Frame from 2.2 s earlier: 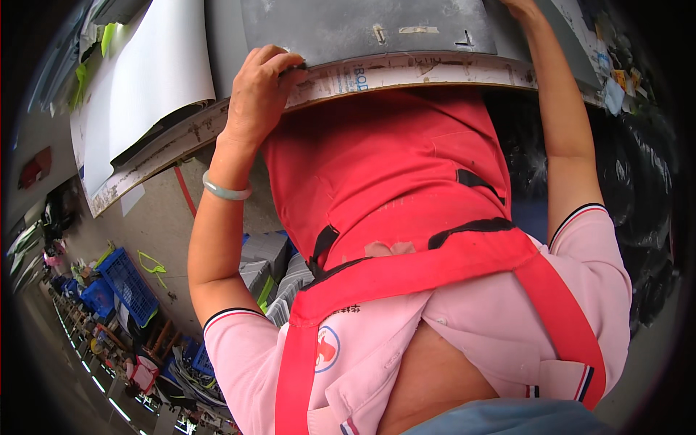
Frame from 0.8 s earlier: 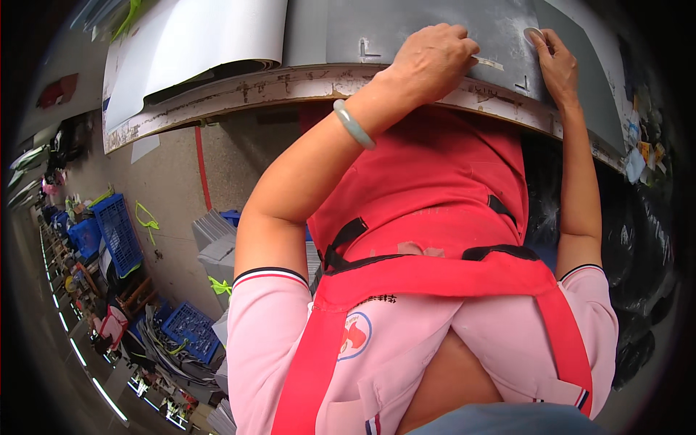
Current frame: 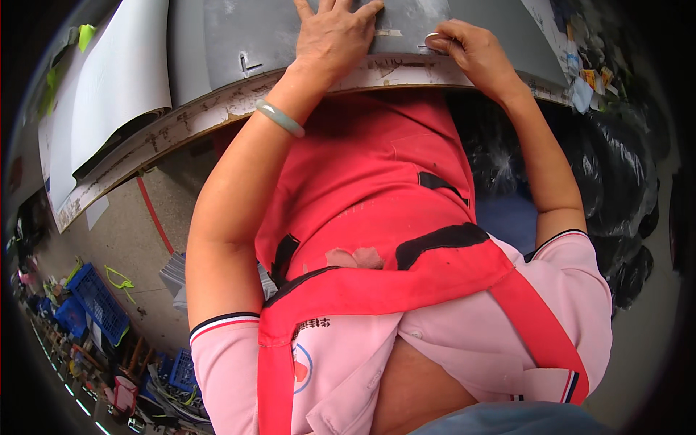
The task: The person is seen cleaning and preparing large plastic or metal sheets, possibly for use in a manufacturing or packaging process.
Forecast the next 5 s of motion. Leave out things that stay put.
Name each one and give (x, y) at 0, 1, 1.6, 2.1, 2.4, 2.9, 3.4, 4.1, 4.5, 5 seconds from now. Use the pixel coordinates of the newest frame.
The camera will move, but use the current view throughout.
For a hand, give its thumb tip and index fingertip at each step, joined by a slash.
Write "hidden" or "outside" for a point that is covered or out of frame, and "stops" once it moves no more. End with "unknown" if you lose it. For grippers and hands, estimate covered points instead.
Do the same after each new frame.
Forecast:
white chalk disc: (433, 38) outside outside outside outside outside outside (250, 44) (254, 56) outside
left hand: (375, 19)/(375, 3) (369, 27)/(377, 7) (369, 26)/(378, 6) (370, 25)/(377, 6) (379, 26)/(385, 6) (381, 26)/(384, 5) (385, 22)/(385, 2) (393, 24)/outside (391, 28)/outside (380, 13)/(377, 2)
right hand: (434, 38)/(435, 34) outside outside outside outside outside outside (247, 48)/(250, 41) (256, 59)/(259, 47) outside

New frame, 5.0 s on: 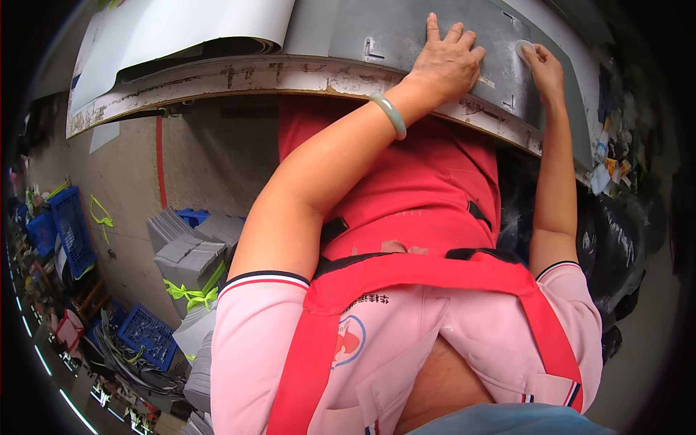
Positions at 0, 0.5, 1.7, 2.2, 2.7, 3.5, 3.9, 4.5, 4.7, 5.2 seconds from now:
dark gray slotted template: (446, 27) (456, 30) (497, 35) (499, 36) (487, 17) (435, 28) (440, 42) (435, 48) (435, 45) (431, 40)
white chalk disc: (523, 49) (530, 49) hidden (579, 87) (573, 76) (525, 47) (520, 53) hidden hidden hidden
gray sheet with white backing: (312, 24) (312, 24) (377, 33) outside outside (210, 2) stops
left hand: (476, 62)/(475, 51) (491, 86)/(510, 80) (515, 108)/(524, 109) (493, 22)/(505, 5) (113, 32)/(107, 35) (142, 23)/(134, 15) (363, 67)/(369, 49) (361, 65)/(366, 57) stops
right hand: (519, 40)/(519, 43) (531, 51)/(522, 46) (572, 62)/(554, 43) (582, 94)/(567, 73) (574, 84)/(561, 67) (525, 47)/(520, 49) (520, 48)/(518, 54) (522, 50)/(519, 56) (519, 48)/(517, 56) (515, 46)/(513, 52)

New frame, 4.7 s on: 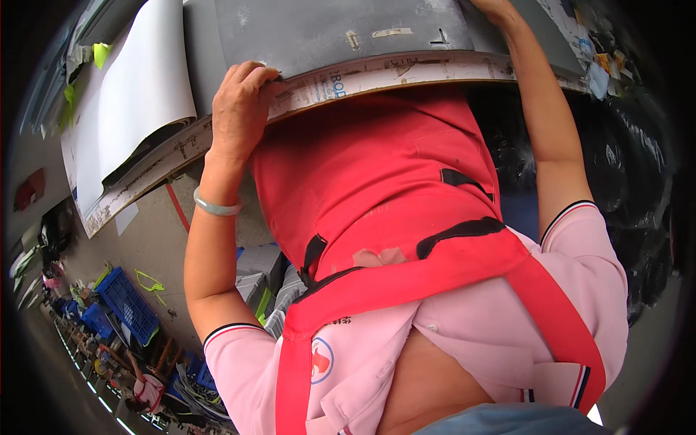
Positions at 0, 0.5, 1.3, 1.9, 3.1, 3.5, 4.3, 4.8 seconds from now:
dark gray slotted template: (343, 22) (342, 18) (373, 7) (315, 1) stops
white chalk disc: hidden hidden outside (439, 35) outside outside outside outside
left hand: (276, 83)/(273, 74) (273, 85)/(271, 75) (376, 10)/(366, 11) (367, 11)/outside (365, 19)/outside (366, 18)/(370, 0) (376, 17)/(372, 0) (376, 15)/outside
right hand: outside outside outside (446, 39)/(437, 33) outside outside outside outside

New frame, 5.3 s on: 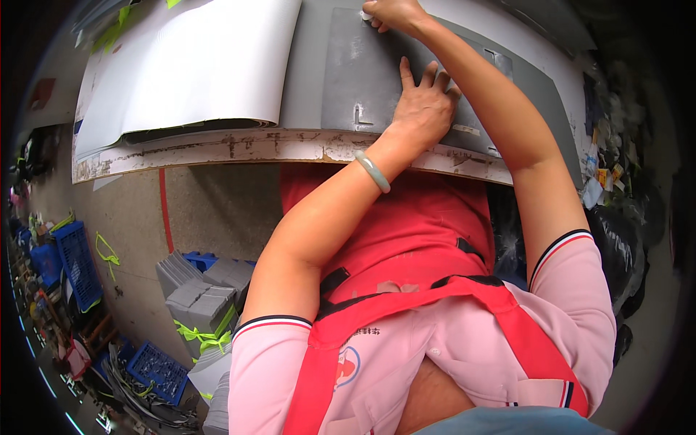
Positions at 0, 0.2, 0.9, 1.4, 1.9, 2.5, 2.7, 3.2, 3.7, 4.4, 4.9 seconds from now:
dark gray slotted template: (419, 76) (419, 76) (419, 76) (419, 76) (419, 76) (480, 93) (449, 89) (449, 96) (445, 93) (446, 77) (507, 72)
white chalk disc: (368, 13) (376, 22) (361, 102) (366, 103) (517, 76) hidden hidden hidden hidden hidden (589, 99)
gray sheet with white backing: (306, 65) (306, 65) (306, 65) (306, 65) (306, 65) (306, 65) (315, 93) (313, 94) (315, 96) (329, 101) (309, 98)
left hand: (453, 101)/(455, 86) (455, 101)/(455, 86) (457, 106)/(458, 84) (456, 100)/(459, 76) (453, 95)/(448, 87) (420, 134)/(433, 115) (409, 134)/(416, 113) (409, 118)/(410, 112) (409, 129)/(407, 113) (446, 129)/(466, 123) (423, 15)/(418, 8)
right hand: (372, 5)/(368, 7) (372, 19)/(372, 23) (354, 105)/(355, 96) (383, 82)/(392, 76) (514, 71)/(512, 73) (540, 78)/(522, 63) (515, 71)/(503, 60) (516, 69)/(500, 57) (512, 70)/(500, 58) (511, 66)/(492, 58) (590, 105)/(570, 82)

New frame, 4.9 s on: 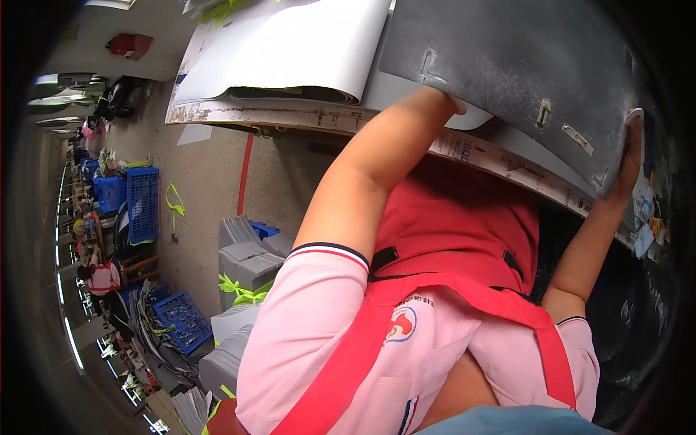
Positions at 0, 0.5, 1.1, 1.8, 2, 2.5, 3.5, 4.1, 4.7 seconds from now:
dark gray slotted template: (522, 60) (523, 73) (494, 96) (488, 112) (488, 114) (490, 111) (500, 103) (482, 86) (482, 86)
white chalk disc: (634, 115) (618, 114) (568, 101) hidden hidden hidden (583, 112) (546, 153) (558, 155)
gray sheet with white backing: (389, 90) (300, 43) (318, 50) stops
left hand: (481, 30)/(479, 25) (235, 70)/(226, 74) (318, 45)/(313, 31) (431, 122)/(434, 110) (431, 122)/(435, 111) (430, 122)/(436, 112) (512, 117)/(508, 115) (509, 114)/(514, 100) (507, 111)/(513, 98)
right hand: (634, 121)/(617, 100) (619, 117)/(599, 103) (568, 101)/(566, 103) (563, 101)/(564, 108) (564, 103)/(566, 111) (562, 104)/(565, 112) (580, 113)/(577, 117) (544, 154)/(547, 152) (556, 149)/(557, 146)

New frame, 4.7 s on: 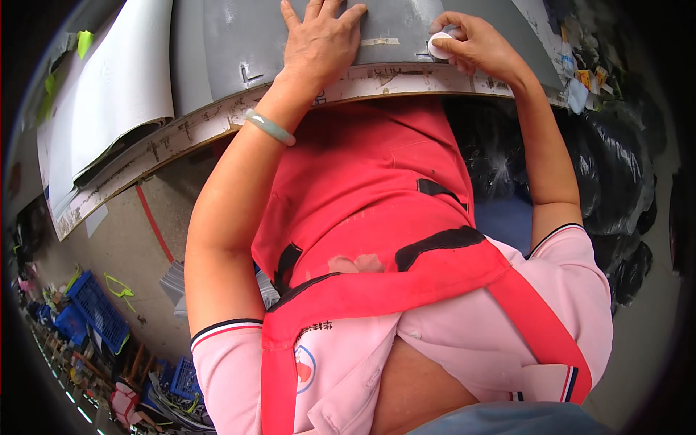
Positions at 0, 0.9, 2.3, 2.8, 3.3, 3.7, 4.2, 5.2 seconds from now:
dark gray slotted template: (315, 20) (315, 20) (315, 20) (315, 20) (315, 20) (315, 20) (315, 20) outside
white chalk disc: (440, 45) outside outside outside (268, 80) (257, 66) outside hidden
left hand: (354, 24)/(356, 7) (356, 36)/(361, 14) (365, 33)/(364, 12) (367, 27)/(365, 9) (374, 31)/(366, 8) (375, 30)/(367, 4) (368, 22)/(361, 10) (320, 69)/(324, 47)
right hand: (435, 40)/(434, 35) outside outside outside (256, 71)/(262, 66) (262, 68)/(262, 57) outside outside

